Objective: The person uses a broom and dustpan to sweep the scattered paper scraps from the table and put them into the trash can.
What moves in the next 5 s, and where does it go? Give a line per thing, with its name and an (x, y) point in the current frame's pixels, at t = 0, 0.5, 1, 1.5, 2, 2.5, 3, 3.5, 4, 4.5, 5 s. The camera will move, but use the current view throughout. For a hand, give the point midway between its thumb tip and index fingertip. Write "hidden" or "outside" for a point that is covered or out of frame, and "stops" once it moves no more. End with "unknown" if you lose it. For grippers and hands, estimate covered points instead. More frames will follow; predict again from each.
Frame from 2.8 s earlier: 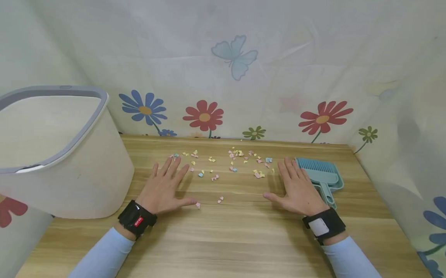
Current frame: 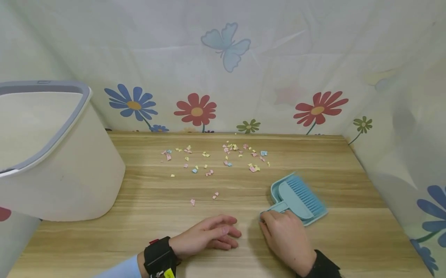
teal plastic dustpan: (295, 201) (255, 215) (254, 215) (244, 211) (254, 219) (237, 222) (221, 248) (219, 247) (215, 226) (217, 204) (221, 199)
small teal hand broom: (298, 199) (258, 213) (257, 211) (249, 215) (279, 198) (279, 185) (205, 183) (224, 182) (261, 173) (256, 160) (251, 174)
bunch of pastel paper scraps: (254, 168) (254, 168) (254, 168) (254, 168) (254, 168) (254, 168) (254, 168) (254, 168) (254, 168) (254, 168) (247, 184)
left hand: (236, 221) (236, 224) (235, 227) (235, 225) (240, 227) (219, 227) (200, 255) (199, 253) (197, 231) (203, 210) (206, 207)
right hand: (264, 219) (224, 244) (224, 240) (242, 225) (287, 185) (291, 168) (225, 165) (243, 164) (282, 158) (270, 169) (261, 182)

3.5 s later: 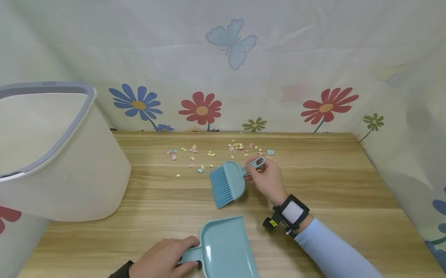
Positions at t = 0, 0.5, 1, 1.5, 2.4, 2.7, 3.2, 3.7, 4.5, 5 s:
teal plastic dustpan: (226, 249) (221, 228) (223, 205) (227, 200) (229, 199) (229, 200) (229, 199) (226, 197) (226, 197) (227, 202)
small teal hand broom: (231, 182) (268, 173) (263, 160) (258, 175) (271, 176) (261, 176) (251, 180) (243, 161) (251, 178) (263, 179)
bunch of pastel paper scraps: (260, 168) (260, 168) (260, 168) (254, 185) (253, 185) (252, 185) (233, 196) (229, 195) (227, 196) (228, 199)
left hand: (206, 255) (204, 233) (209, 211) (212, 207) (215, 209) (215, 210) (215, 208) (212, 208) (212, 209) (213, 213)
right hand: (250, 164) (290, 158) (277, 169) (268, 182) (279, 170) (265, 176) (259, 165) (252, 158) (261, 166) (266, 165)

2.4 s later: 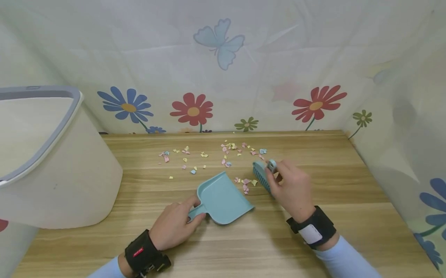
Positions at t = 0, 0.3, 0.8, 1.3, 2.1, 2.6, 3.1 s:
small teal hand broom: (263, 175) (252, 176) (243, 179) (235, 161) (243, 178) (255, 178) (240, 186)
bunch of pastel paper scraps: (245, 185) (244, 184) (226, 196) (223, 196) (220, 196) (221, 200) (225, 204)
right hand: (271, 168) (257, 175) (251, 165) (243, 158) (253, 165) (258, 164) (246, 179)

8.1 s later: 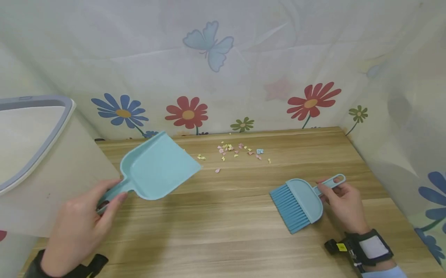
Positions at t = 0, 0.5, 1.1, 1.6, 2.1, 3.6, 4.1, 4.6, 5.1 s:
teal plastic dustpan: (158, 167) (205, 198) (215, 205) (215, 207) (216, 207) (217, 208) (211, 206) (207, 203) (207, 202)
small teal hand broom: (300, 202) (297, 196) (275, 150) (260, 160) (252, 180) (233, 192) (223, 167) (223, 181) (245, 181)
bunch of pastel paper scraps: (256, 153) (256, 153) (256, 153) (249, 168) (241, 185) (218, 205) (206, 214) (202, 210) (199, 206)
left hand: (132, 188) (186, 206) (197, 209) (199, 217) (199, 222) (201, 224) (196, 222) (194, 218) (193, 216)
right hand: (319, 181) (317, 175) (286, 154) (270, 167) (271, 180) (236, 174) (233, 168) (236, 179) (256, 170)

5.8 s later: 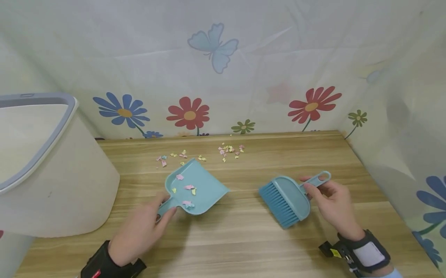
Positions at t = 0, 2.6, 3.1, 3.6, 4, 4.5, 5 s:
teal plastic dustpan: (194, 188) hidden hidden hidden (185, 179) (209, 200) (212, 202)
small teal hand broom: (288, 199) (302, 208) (301, 208) (301, 208) (301, 208) (302, 208) (293, 179)
right hand: (304, 180) (321, 186) (320, 186) (320, 186) (320, 186) (321, 187) (309, 167)

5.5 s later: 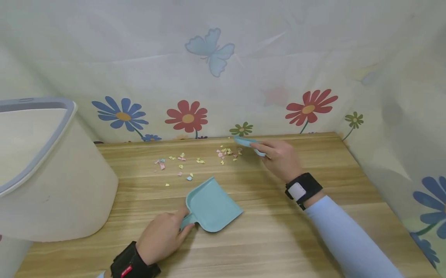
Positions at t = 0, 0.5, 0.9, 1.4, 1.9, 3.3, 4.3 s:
small teal hand broom: (245, 143) (235, 140) (247, 145) (244, 144) (244, 165) (242, 180) (233, 160)
bunch of pastel paper scraps: (231, 152) (230, 153) (231, 153) (231, 153) (232, 169) (234, 192) (200, 210)
right hand: (259, 147) (246, 143) (256, 144) (254, 143) (261, 167) (245, 172) (241, 158)

